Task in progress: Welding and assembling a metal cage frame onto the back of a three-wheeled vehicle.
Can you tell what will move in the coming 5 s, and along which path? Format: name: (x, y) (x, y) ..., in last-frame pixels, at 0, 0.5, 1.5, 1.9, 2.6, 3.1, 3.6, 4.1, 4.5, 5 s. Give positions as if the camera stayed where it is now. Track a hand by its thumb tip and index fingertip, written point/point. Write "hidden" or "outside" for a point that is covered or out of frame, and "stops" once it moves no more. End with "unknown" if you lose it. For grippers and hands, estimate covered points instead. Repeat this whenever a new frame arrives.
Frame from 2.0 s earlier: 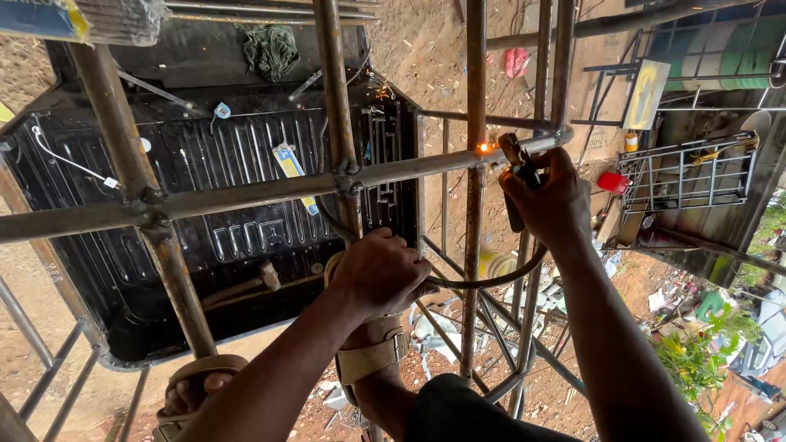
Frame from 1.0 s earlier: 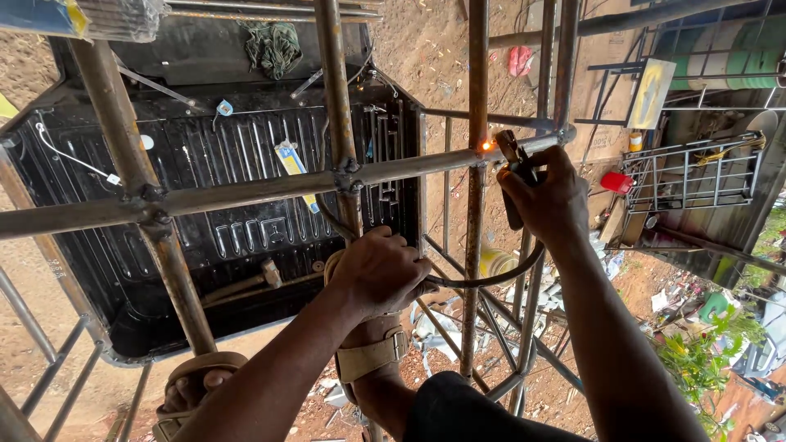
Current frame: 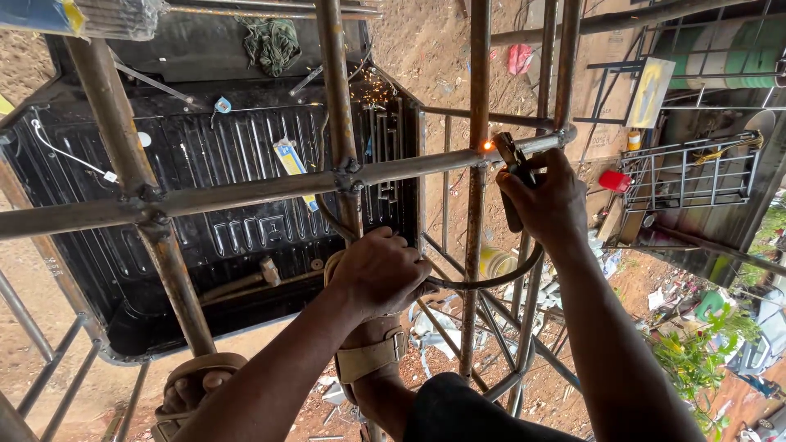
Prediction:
black electrode holder with cable: (516, 167) (515, 170) (513, 169) (557, 159) (495, 179) (568, 171) (483, 181) (486, 252) (494, 247) (530, 255)
left hand: (413, 284)/(407, 270) (414, 282)/(408, 271) (413, 280)/(407, 271) (413, 278)/(408, 270) (426, 295)/(408, 284) (392, 282)/(391, 274) outside outside outside (402, 59)/(405, 43)
right hand: (501, 178)/(530, 169) (501, 180)/(530, 170) (500, 179)/(527, 173) (556, 169)/(559, 160) (487, 192)/(513, 175) (552, 185)/(560, 166) (512, 215)/(489, 185) (502, 304)/(464, 260) (515, 302)/(485, 250) (531, 307)/(497, 254)

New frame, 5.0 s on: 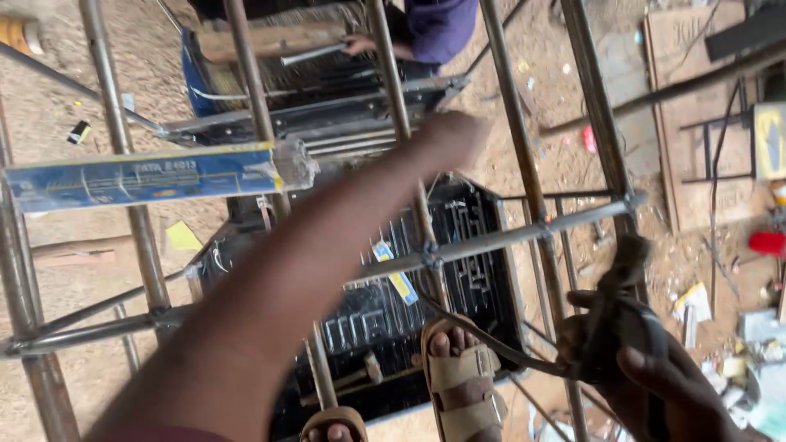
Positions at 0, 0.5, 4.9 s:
black electrode holder with cable: (618, 301) (746, 319) hidden
left hand: (466, 150)/(467, 137) (497, 57)/(532, 82) (209, 372)/(207, 344)
right hand: (628, 351)/(585, 304) outside unknown

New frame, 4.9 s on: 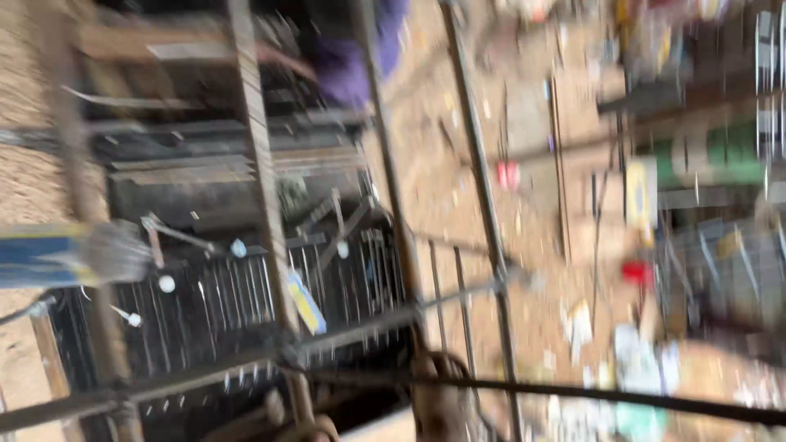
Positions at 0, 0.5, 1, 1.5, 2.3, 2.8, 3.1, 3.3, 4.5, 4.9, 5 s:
left hand: (67, 436)/(68, 401) (412, 413)/(412, 376) (354, 297)/(391, 226) (351, 287)/(371, 243) (349, 286)/(375, 240) (350, 286)/(370, 244) (355, 293)/(374, 245) (352, 289)/(378, 241) (347, 280)/(390, 228) (350, 290)/(389, 228) (352, 289)/(389, 228)

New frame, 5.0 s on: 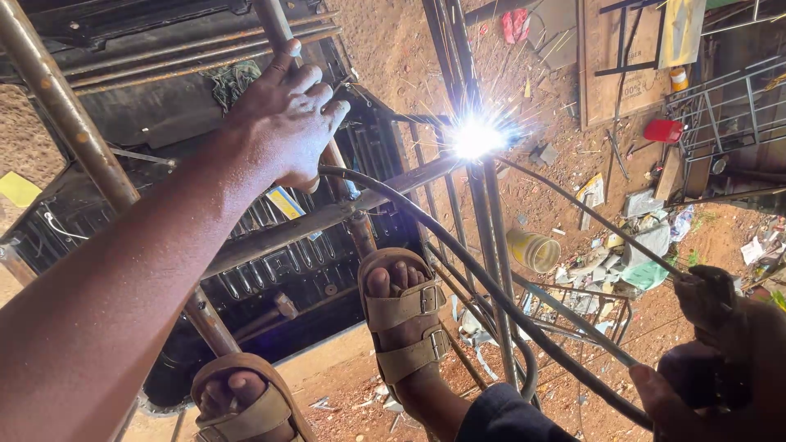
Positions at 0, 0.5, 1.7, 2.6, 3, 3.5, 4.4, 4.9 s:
black electrode holder with cable: hidden (714, 324) (720, 315) (733, 314) (716, 321) (707, 319) (718, 312) (705, 312)
long thin welding rod: hidden (581, 208) (597, 201) (602, 180) (588, 196) (596, 205) (590, 190) (581, 196)
left hand: (299, 183)/(337, 98) (293, 173)/(337, 98) (296, 172)/(331, 102) (288, 161)/(318, 110) (292, 165)/(322, 108) (289, 169)/(315, 110) (289, 166)/(316, 113) (288, 162)/(318, 113)

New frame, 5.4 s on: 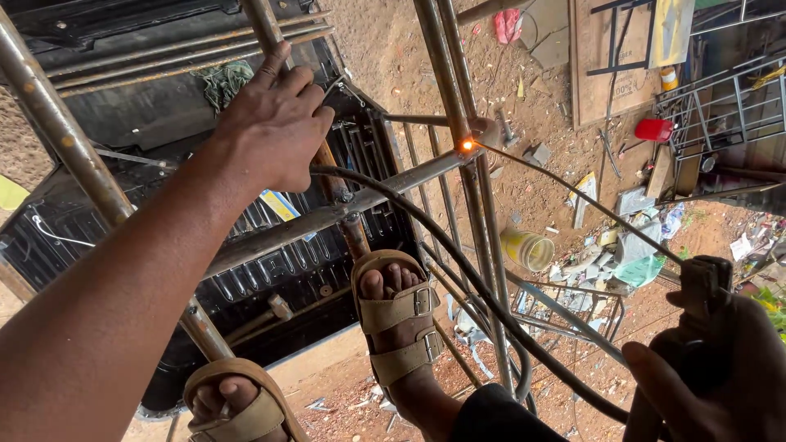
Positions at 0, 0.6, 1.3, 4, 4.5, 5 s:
left hand: (282, 159)/(316, 110) (281, 160)/(306, 118) (282, 160)/(311, 113) outside outside unknown
right hand: (633, 354)/(686, 301) (633, 349)/(679, 297) (624, 354)/(665, 306) unknown

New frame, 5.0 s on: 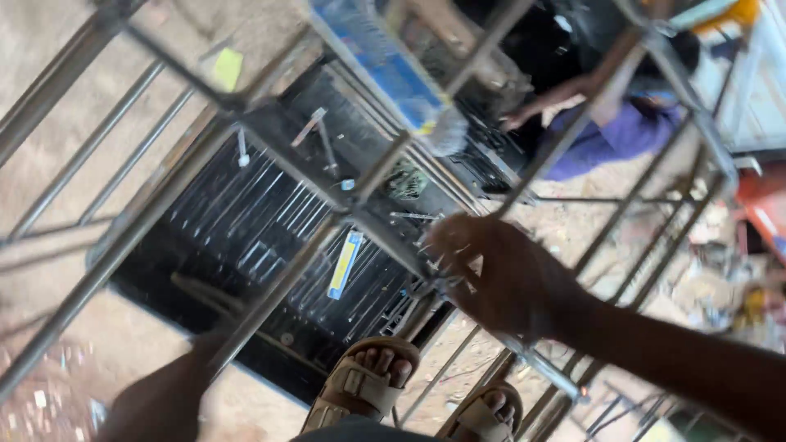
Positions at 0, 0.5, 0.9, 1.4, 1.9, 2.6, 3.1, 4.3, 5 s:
black electrode holder with cable: hidden (387, 261) (387, 261) (387, 261) (387, 261) (387, 261) (387, 261) hidden (337, 221)
dark metal-handled hammer: hidden (540, 311) (572, 376) (551, 365) (565, 370) (555, 376) (549, 340) (101, 161) (101, 277)
right hand: (443, 283)/(430, 243) (546, 384)/(535, 389) (559, 388)/(540, 394) (568, 378)/(547, 392) (556, 373)/(545, 385) (556, 383)/(544, 394) (538, 358)/(523, 379) (364, 228)/(374, 217) (323, 212)/(335, 216)

